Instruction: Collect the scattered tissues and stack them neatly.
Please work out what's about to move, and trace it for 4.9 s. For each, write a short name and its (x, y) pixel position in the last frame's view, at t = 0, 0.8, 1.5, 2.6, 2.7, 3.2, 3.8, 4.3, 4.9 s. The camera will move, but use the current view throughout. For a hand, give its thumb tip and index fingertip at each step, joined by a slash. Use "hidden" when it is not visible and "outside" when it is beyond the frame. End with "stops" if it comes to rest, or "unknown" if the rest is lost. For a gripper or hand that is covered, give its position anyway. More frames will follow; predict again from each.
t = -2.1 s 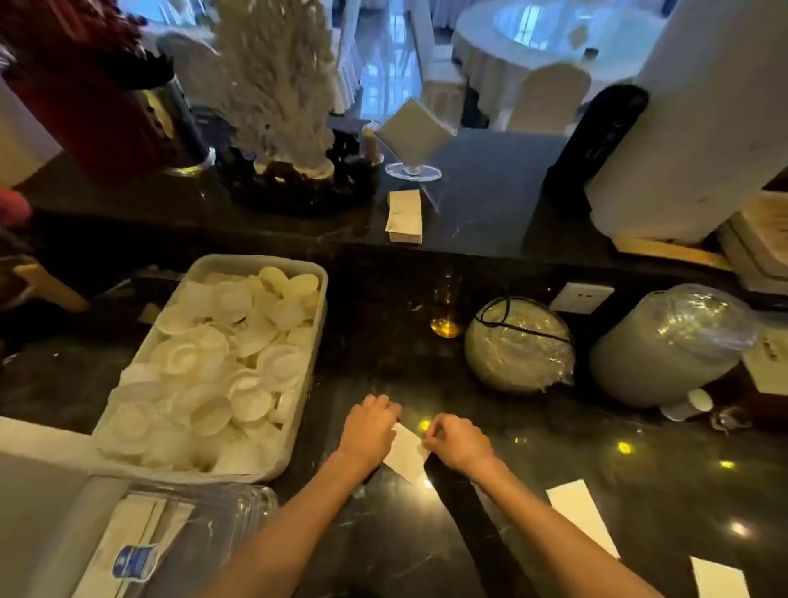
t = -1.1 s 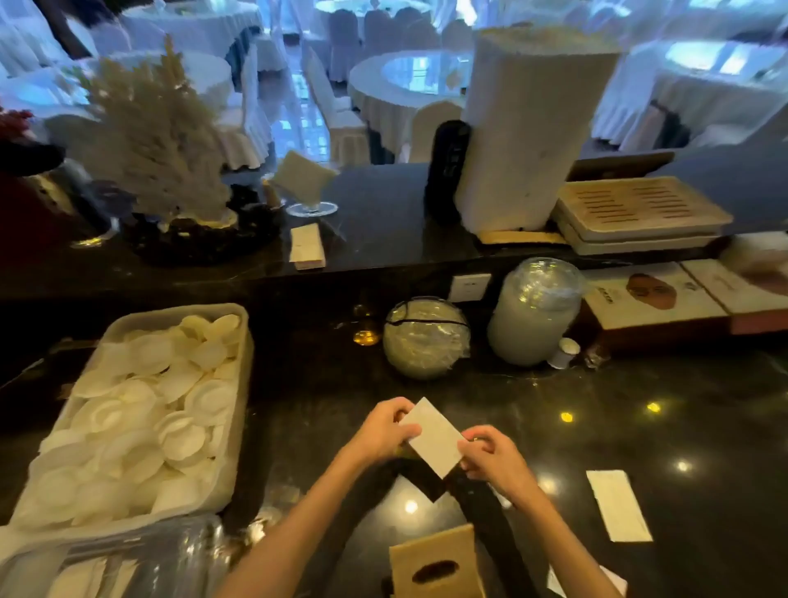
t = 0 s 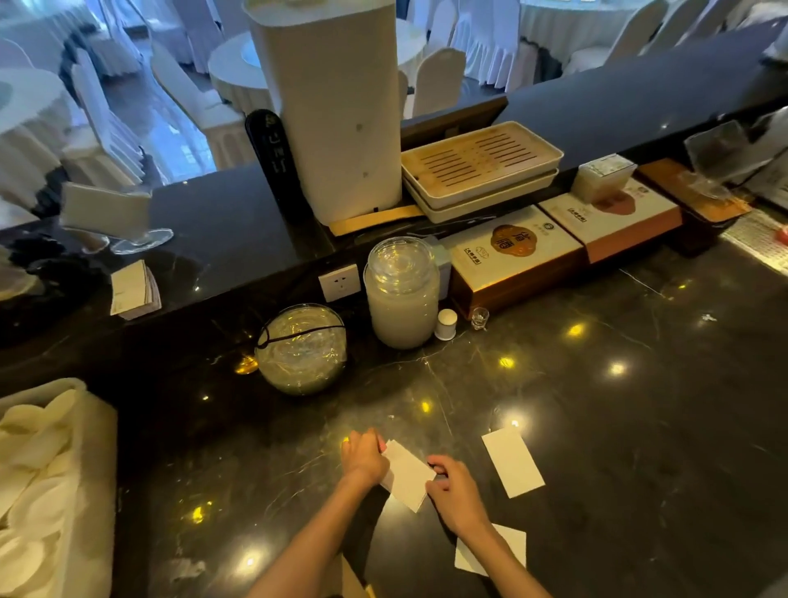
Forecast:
white folded tissue (top of stack): (408, 475) (486, 523) (496, 549) (524, 478) (526, 489) (515, 531) (511, 546) (510, 562) (500, 593)
white folded tissue: (490, 551) (490, 551) (502, 578) hidden hidden hidden hidden hidden hidden
left hand: (378, 459)/(384, 449) (459, 526)/(461, 497) (478, 544)/(468, 536) (506, 463)/(496, 443) (510, 485)/(499, 469) (502, 542)/(501, 534) (498, 568)/(506, 539) (491, 568)/(499, 553) (488, 597)/(472, 578)
right hand: (433, 483)/(429, 461) (510, 539)/(516, 515) (529, 570)/(537, 564) (554, 497)/(553, 495) (558, 503)/(560, 496) (540, 533)/(541, 522) (543, 561)/(515, 507) (535, 556)/(528, 548) (513, 589)/(499, 546)

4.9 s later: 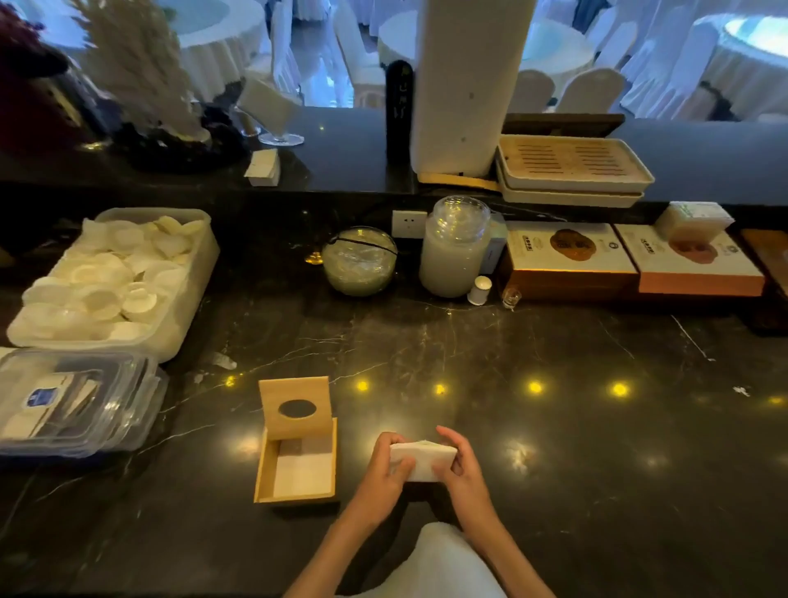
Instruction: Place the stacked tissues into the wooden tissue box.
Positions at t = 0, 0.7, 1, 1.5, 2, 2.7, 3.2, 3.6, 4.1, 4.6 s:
white folded tissue (top of stack): (422, 460) (319, 437) (318, 446) (300, 467) (299, 473) (292, 473) (304, 469) stops
left hand: (412, 458)/(407, 443) (250, 450)/(247, 423) (259, 476)/(262, 438) (258, 477)/(262, 437) (259, 477)/(263, 437) (262, 477)/(265, 437) (262, 478)/(266, 437) (262, 481)/(266, 440) (261, 481)/(265, 437) (257, 485)/(260, 453)
right hand: (433, 460)/(436, 432) (304, 452)/(310, 429) (299, 464)/(312, 437) (297, 461)/(288, 451) (295, 478)/(289, 460) (271, 476)/(279, 453) (276, 518)/(285, 481) (271, 516)/(283, 460) (269, 515)/(279, 494) (275, 489)/(311, 441)

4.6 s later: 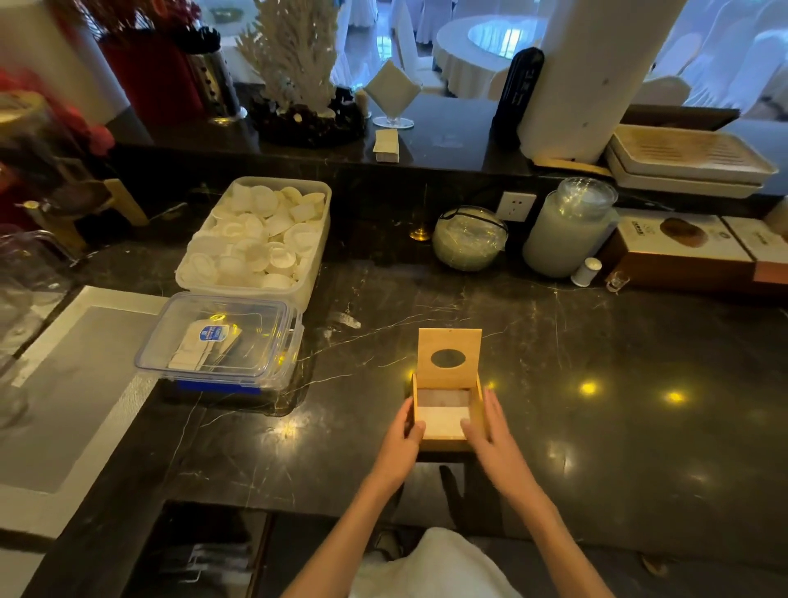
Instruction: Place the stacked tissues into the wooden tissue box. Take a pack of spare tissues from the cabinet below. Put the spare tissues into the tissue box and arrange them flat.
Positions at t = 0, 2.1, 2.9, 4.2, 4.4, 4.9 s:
thick stack of white tissues: hidden (281, 402) (294, 467) (406, 585) (429, 548) (545, 438)

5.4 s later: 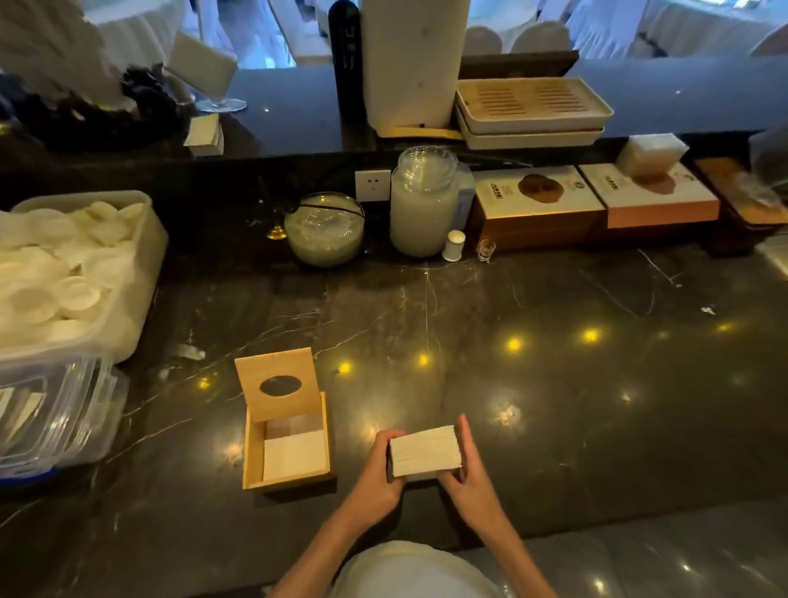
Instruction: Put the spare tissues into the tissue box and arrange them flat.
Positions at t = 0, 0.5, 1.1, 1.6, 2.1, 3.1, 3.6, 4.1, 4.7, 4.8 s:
thick stack of white tissues: (425, 453) (419, 444) (402, 434) (316, 450) (292, 448) (283, 458) (277, 458) (270, 461) (281, 454) (280, 454)
left hand: (413, 474)/(407, 436) (405, 460)/(403, 422) (383, 427)/(380, 415) (286, 434)/(291, 421) (238, 475)/(244, 430) (252, 480)/(250, 427) (249, 482)/(249, 430) (247, 483)/(231, 423) (266, 468)/(272, 438) (263, 473)/(270, 441)
right hand: (432, 472)/(460, 418) (440, 458)/(440, 429) (423, 440)/(417, 425) (303, 453)/(289, 424) (280, 440)/(264, 423) (267, 457)/(277, 449) (280, 452)/(279, 437) (266, 445)/(274, 434) (287, 456)/(296, 420) (287, 461)/(304, 424)

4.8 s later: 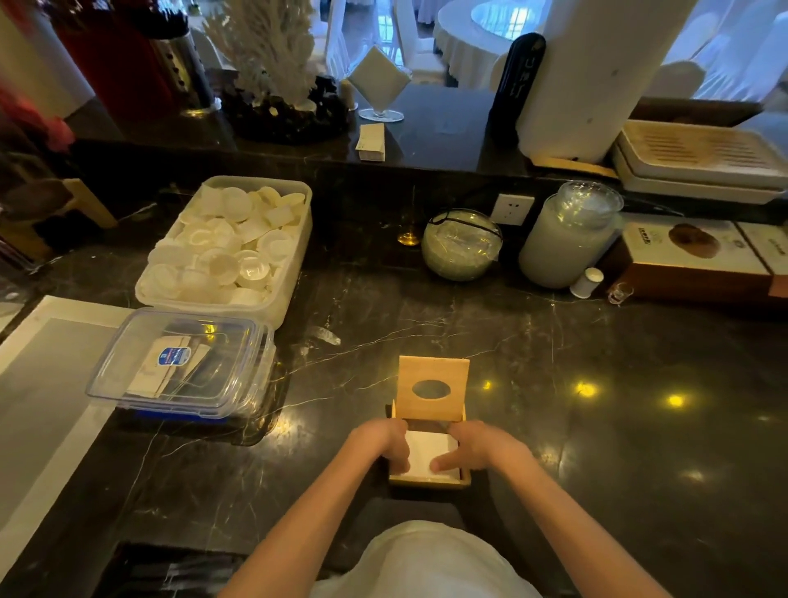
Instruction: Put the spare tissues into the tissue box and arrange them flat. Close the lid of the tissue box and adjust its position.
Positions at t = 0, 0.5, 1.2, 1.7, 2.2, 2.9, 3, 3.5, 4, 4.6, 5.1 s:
wooden tissue box with hinged lid: (431, 427) (431, 427) (431, 427) (431, 427) (430, 436) (427, 442) stops
thick stack of white tissues: (427, 455) (427, 454) (427, 454) (423, 448) (423, 448) (423, 448) (423, 448) (419, 440) (423, 440) (430, 437) (427, 432)
left hand: (403, 468)/(402, 438) (402, 468)/(405, 443) (406, 467)/(409, 434) (398, 415)/(404, 400) (382, 384)/(409, 391) (417, 443)/(418, 431) (420, 442)/(419, 430) (416, 441)/(419, 431) (415, 442)/(419, 430) (429, 428)/(430, 429) (419, 424)/(422, 428)
right hand: (430, 463)/(439, 430) (433, 469)/(438, 428) (432, 468)/(437, 428) (460, 425)/(458, 417) (494, 394)/(463, 395) (422, 443)/(421, 447) (422, 442)/(422, 446) (427, 454)/(429, 449) (437, 444)/(438, 445) (435, 445)/(432, 438) (440, 430)/(436, 442)

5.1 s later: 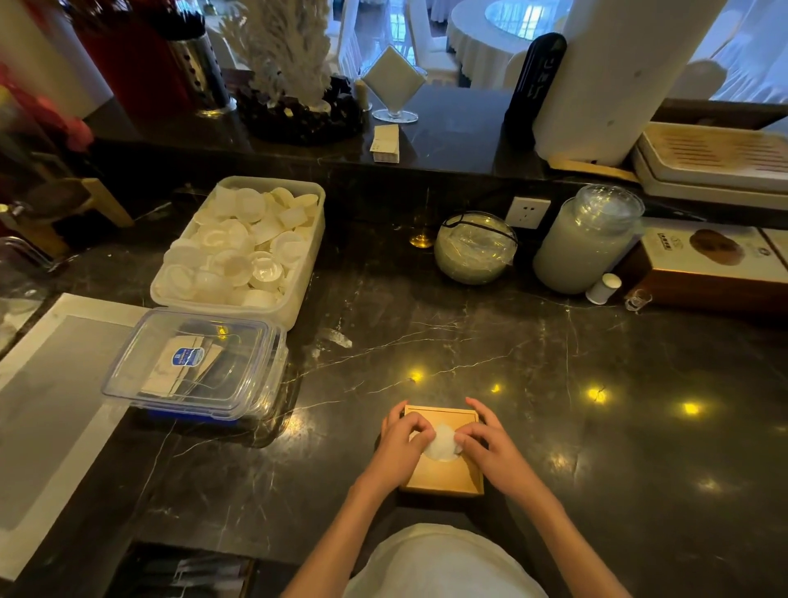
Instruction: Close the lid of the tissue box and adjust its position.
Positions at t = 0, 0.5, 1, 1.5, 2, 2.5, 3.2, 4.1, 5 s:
wooden tissue box with hinged lid: (443, 451) (443, 451) (443, 451) (443, 451) (443, 451) (443, 451) (447, 451) (396, 250) (395, 244)
thick stack of white tissues: (442, 443) (442, 443) (443, 445) (443, 447) (445, 445) (445, 445) (446, 442) (396, 240) (394, 233)
left hand: (432, 431)/(434, 436) (440, 434)/(440, 439) (448, 447)/(443, 445) (438, 436)/(435, 447) (437, 433)/(437, 441) (436, 434)/(434, 438) (415, 427)/(401, 400) (370, 251)/(366, 249) (369, 249)/(369, 247)
right hand: (453, 438)/(449, 450) (454, 438)/(449, 451) (444, 444)/(448, 455) (449, 443)/(448, 455) (452, 437)/(450, 451) (452, 436)/(450, 448) (479, 422)/(482, 401) (416, 257)/(421, 252) (409, 252)/(417, 245)

